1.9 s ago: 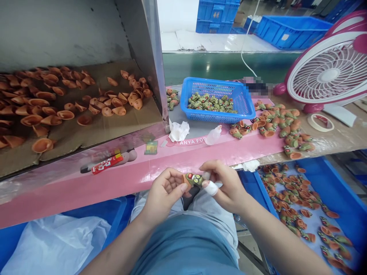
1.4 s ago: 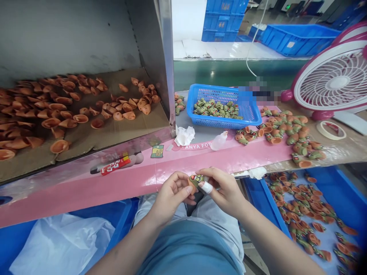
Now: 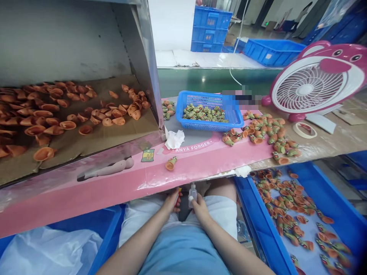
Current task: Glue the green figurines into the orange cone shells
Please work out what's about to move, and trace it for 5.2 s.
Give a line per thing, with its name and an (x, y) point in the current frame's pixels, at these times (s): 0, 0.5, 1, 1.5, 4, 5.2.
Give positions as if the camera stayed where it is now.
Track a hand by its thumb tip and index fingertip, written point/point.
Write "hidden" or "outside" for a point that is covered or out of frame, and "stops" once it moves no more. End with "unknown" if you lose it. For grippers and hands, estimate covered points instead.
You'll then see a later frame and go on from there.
clear plastic glue bottle: (193, 196) (190, 200) (189, 200) (188, 200) (189, 200) (243, 197)
red lighter: (178, 197) hidden hidden hidden hidden (121, 169)
right hand: (190, 196)/(190, 197) (187, 202)/(187, 203) (187, 202)/(187, 203) (186, 203)/(186, 204) (186, 203)/(187, 203) (242, 195)/(233, 194)

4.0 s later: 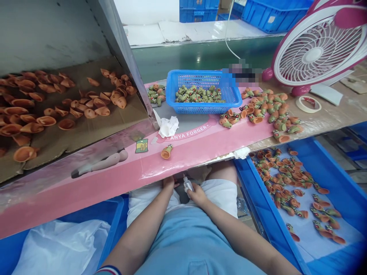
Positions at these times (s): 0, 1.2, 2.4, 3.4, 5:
green figurine in orange cone shell: (167, 152) (167, 152) (180, 173) (187, 185) (188, 197)
clear plastic glue bottle: (188, 186) (238, 179) (219, 147) (237, 156) hidden
right hand: (186, 188)/(187, 188) (240, 176)/(231, 176) (219, 154)/(223, 145) (244, 159)/(237, 154) unknown

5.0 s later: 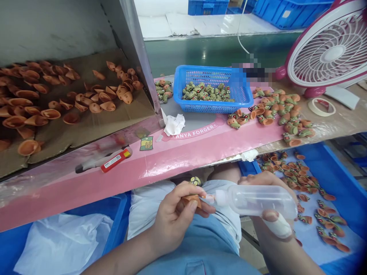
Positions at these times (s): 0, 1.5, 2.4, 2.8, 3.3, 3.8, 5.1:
green figurine in orange cone shell: (193, 198) (193, 199) (192, 198) (191, 194) (169, 170) (162, 172) (189, 182)
clear plastic glue bottle: hidden (249, 200) (251, 203) (246, 199) (252, 176) (207, 123) (208, 129)
left hand: (196, 202)/(204, 192) (197, 204)/(205, 195) (196, 204)/(203, 194) (195, 199)/(203, 191) (172, 170)/(173, 163) (165, 178)/(167, 157) (182, 167)/(180, 190)

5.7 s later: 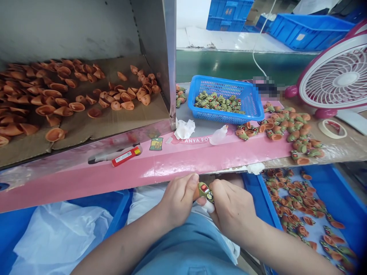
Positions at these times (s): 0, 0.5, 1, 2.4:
left hand: (196, 174)/(195, 194) (196, 173)/(193, 192) (197, 171)/(190, 192) (201, 172)/(187, 193)
right hand: (205, 199)/(213, 202) (205, 198)/(210, 196) (205, 197)/(207, 194) (202, 204)/(208, 205)

